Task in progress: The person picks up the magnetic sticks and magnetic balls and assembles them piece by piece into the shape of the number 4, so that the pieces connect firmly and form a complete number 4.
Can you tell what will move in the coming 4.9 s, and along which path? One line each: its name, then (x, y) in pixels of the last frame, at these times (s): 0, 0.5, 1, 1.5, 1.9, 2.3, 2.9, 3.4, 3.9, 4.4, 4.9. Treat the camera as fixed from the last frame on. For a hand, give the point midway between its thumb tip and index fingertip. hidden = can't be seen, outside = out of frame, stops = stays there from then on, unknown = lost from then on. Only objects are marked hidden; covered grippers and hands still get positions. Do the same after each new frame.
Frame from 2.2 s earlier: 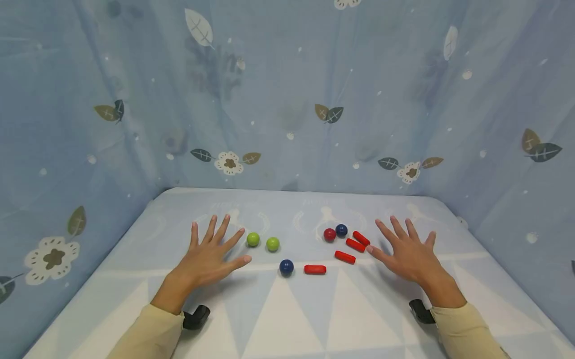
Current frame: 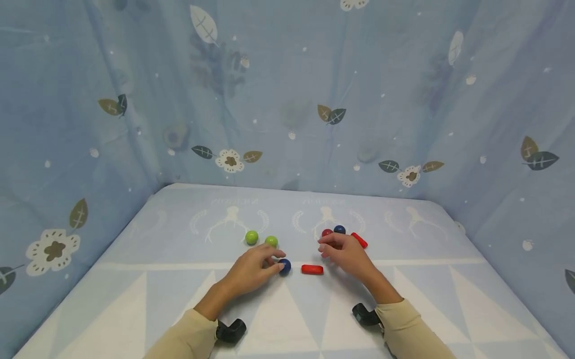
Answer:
right hand: (317, 246) (309, 256) (309, 263) (309, 268) (310, 271) (313, 269) (309, 269) (307, 266) (302, 266) stops

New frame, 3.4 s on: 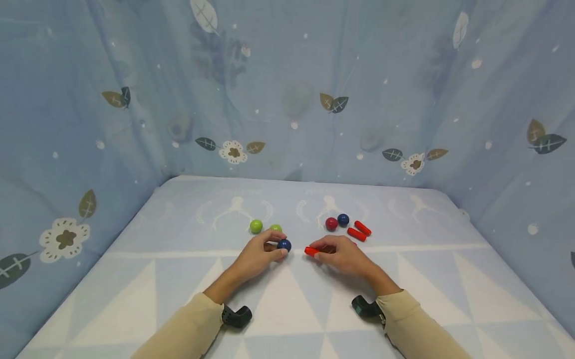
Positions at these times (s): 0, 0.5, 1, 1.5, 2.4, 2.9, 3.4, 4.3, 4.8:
blue magnetic ball: (284, 246) (285, 248) (286, 248) (288, 250) (289, 255) (288, 256) (288, 257) (283, 253) (283, 254)
red magnetic stick: (314, 252) (310, 253) (308, 254) (306, 255) stops
left hand: (284, 245) (288, 248) (288, 249) (290, 251) (291, 257) (290, 259) (294, 260) (290, 257) (289, 256)
right hand: (311, 253) (306, 253) (305, 254) (302, 256) (303, 254) (302, 255) (303, 255) (337, 228) (335, 217)

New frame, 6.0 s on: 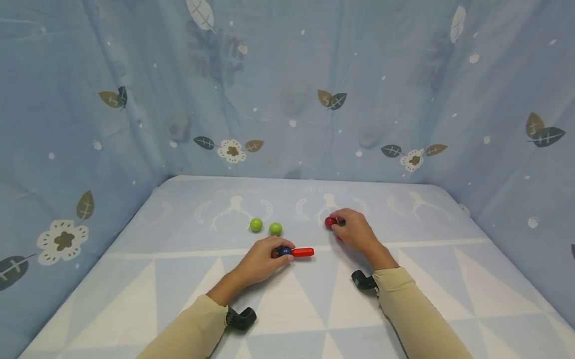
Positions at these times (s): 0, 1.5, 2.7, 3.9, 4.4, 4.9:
red magnetic ball: (331, 222) (337, 224) (328, 246) (327, 244) (324, 245) (322, 248)
right hand: (330, 222) (332, 222) (318, 246) (321, 245) (317, 245) (317, 249)

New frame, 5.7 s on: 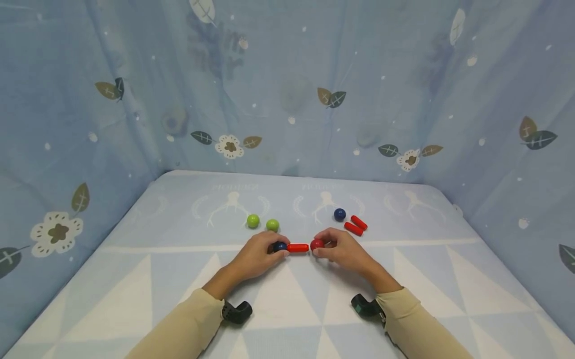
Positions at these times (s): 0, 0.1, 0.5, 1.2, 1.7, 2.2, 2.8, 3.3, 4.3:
red magnetic stick: (298, 248) (298, 248) (298, 248) (298, 247) (298, 247) (299, 245) (297, 241) (293, 234) (291, 229)
red magnetic ball: (317, 246) (317, 246) (316, 245) (316, 246) (316, 245) (316, 244) (312, 234) (302, 224) (293, 219)
right hand: (312, 247) (311, 248) (312, 248) (309, 248) (310, 246) (311, 244) (308, 233) (300, 221) (294, 216)

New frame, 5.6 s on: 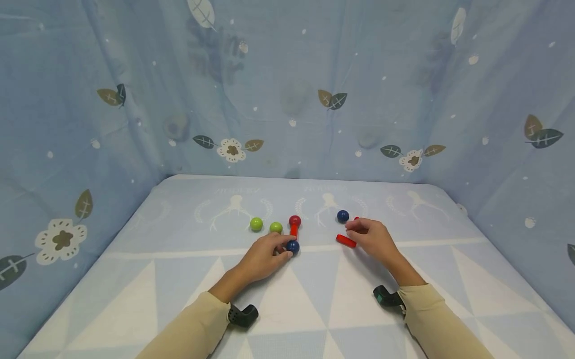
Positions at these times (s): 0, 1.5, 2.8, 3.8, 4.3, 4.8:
red magnetic stick: (346, 241) (341, 240) (326, 243) (314, 246) stops
right hand: (345, 231) (339, 240) (324, 243) (310, 248) stops

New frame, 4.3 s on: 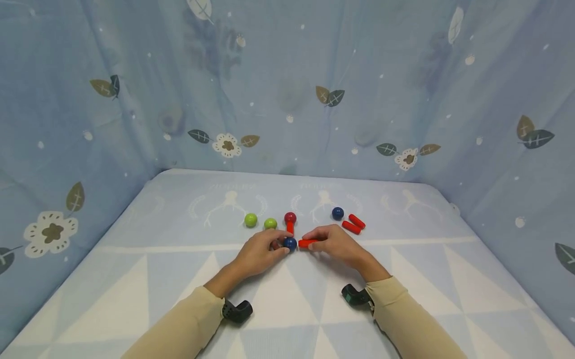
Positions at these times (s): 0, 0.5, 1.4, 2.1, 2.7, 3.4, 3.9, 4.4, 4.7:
right hand: (303, 245) (303, 244) (301, 245) (318, 227) (343, 207) (340, 201) (335, 207) stops

